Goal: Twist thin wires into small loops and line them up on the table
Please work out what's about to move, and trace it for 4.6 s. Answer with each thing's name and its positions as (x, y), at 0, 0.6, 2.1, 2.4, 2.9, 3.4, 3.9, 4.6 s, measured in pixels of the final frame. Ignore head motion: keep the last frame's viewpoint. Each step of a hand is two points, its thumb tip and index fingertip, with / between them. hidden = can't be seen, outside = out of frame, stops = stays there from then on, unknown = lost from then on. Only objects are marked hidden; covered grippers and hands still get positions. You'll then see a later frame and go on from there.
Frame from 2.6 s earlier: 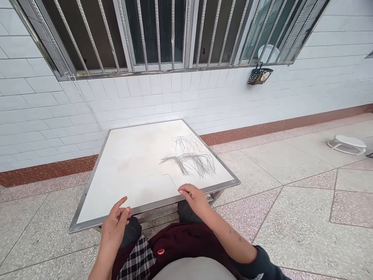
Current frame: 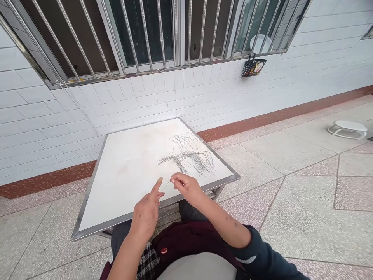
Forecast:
thin bent wire: (168, 183) (176, 156) hidden hidden hidden hidden hidden hidden
thin metal wire: hidden hidden (159, 146) (153, 168) (152, 193) (146, 207) (149, 208) (161, 212)
left hand: (157, 198)/(160, 180) (135, 195)/(135, 191) (136, 197)/(135, 194) (142, 183)/(138, 179) (142, 187)/(133, 179) (140, 204)/(130, 190) (147, 209)/(138, 193) (159, 216)/(153, 195)
right hand: (173, 181)/(171, 184) (179, 158)/(177, 160) (165, 151)/(165, 152) (158, 173)/(159, 175) (158, 200)/(159, 201) (151, 219)/(150, 213) (154, 213)/(150, 204) (160, 206)/(160, 208)

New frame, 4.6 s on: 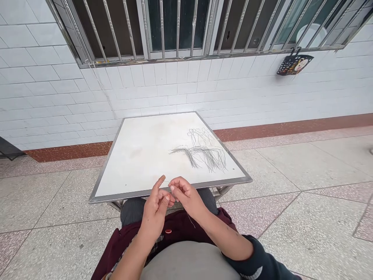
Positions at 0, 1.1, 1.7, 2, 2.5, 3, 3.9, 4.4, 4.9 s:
thin metal wire: (171, 192) (171, 193) (172, 203) (171, 209) (171, 216) (182, 190) (177, 204) (178, 196) (180, 190)
left hand: (169, 194)/(165, 176) (166, 199)/(166, 187) (170, 208)/(168, 194) (168, 209)/(170, 197) (166, 217)/(168, 201) (147, 200)/(146, 186) (161, 214)/(168, 196) (145, 202)/(149, 182) (168, 197)/(171, 181)
right hand: (171, 187)/(170, 188) (180, 192)/(174, 192) (180, 200)/(171, 203) (177, 207)/(169, 209) (179, 211)/(171, 216) (189, 190)/(183, 192) (185, 200)/(177, 204) (185, 194)/(178, 196) (184, 196)/(179, 191)

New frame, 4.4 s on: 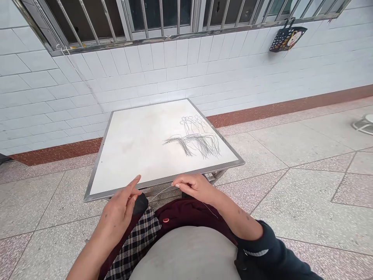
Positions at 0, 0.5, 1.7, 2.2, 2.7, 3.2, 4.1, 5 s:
thin metal wire: (171, 187) (173, 181) (170, 183) (164, 184) (162, 185) (159, 187) (158, 194) (157, 193)
left hand: (138, 197)/(140, 177) (160, 189)/(163, 173) (164, 185)/(165, 168) (160, 183)/(159, 168) (159, 183)/(157, 169) (154, 184)/(152, 170) (136, 183)/(129, 170) (143, 186)/(136, 172)
right hand: (178, 185)/(172, 187) (177, 186)/(171, 182) (173, 185)/(172, 188) (170, 187)/(167, 190) (167, 189)/(163, 191) (166, 192)/(161, 193) (170, 196)/(163, 197) (169, 195)/(160, 196)

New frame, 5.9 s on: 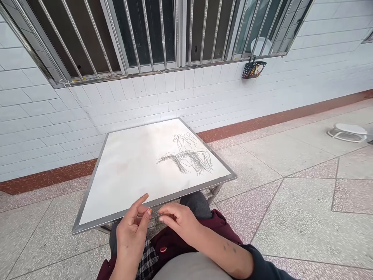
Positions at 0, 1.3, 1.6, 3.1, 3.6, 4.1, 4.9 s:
thin metal wire: (157, 215) (170, 154) (172, 155) hidden hidden hidden hidden
thin metal wire: hidden hidden hidden (172, 146) (166, 148) (160, 146) (156, 155)
thin wire with looped end: hidden hidden hidden (168, 142) (161, 145) (155, 143) (147, 162)
left hand: (151, 208)/(146, 196) (137, 193)/(136, 189) (138, 194)/(136, 189) unknown
right hand: (160, 219)/(158, 215) (171, 154)/(169, 156) (173, 156)/(172, 157) (172, 147)/(173, 147) (169, 150)/(167, 150) (164, 149)/(162, 149) (159, 157)/(157, 158)

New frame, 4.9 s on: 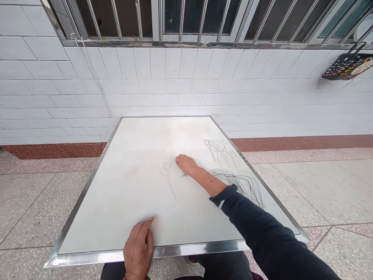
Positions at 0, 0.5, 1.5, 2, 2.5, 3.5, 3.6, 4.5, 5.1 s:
thin metal wire: (175, 161) (173, 163) (167, 193) (184, 215) (200, 258) outside outside outside outside
thin wire with looped end: (170, 183) (170, 183) (162, 189) (159, 195) (155, 177) stops
left hand: (148, 230)/(152, 219) (148, 228)/(151, 217) (162, 191)/(165, 182) (155, 198)/(158, 184) (180, 211)/(173, 187) outside/(186, 257) outside/(187, 260) outside outside
right hand: (179, 165)/(177, 166) (179, 167)/(176, 167) (168, 195)/(169, 197) (186, 216)/(183, 212) (200, 247)/(195, 244) outside outside outside outside

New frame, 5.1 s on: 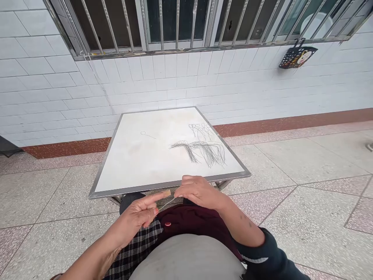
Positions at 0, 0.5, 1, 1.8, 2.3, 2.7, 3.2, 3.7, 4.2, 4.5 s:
thin metal wire: (172, 200) (167, 198) (168, 189) (171, 185) (170, 186) (169, 190) (172, 189) (169, 193) (167, 187) (171, 189)
left hand: (160, 207)/(168, 192) (150, 210)/(155, 188) (154, 192)/(156, 175) (151, 194)/(148, 176) (149, 195)/(151, 178) (147, 199)/(152, 180) (155, 199)/(160, 179) (153, 199)/(155, 178) (135, 195)/(134, 177) (156, 196)/(156, 176)
right hand: (180, 193)/(173, 201) (179, 193)/(171, 198) (179, 187)/(172, 189) (181, 184)/(176, 186) (181, 185)/(175, 187) (183, 187)/(175, 189) (183, 188)/(176, 191) (183, 192)/(174, 195) (184, 186)/(178, 186) (182, 190)/(176, 191)

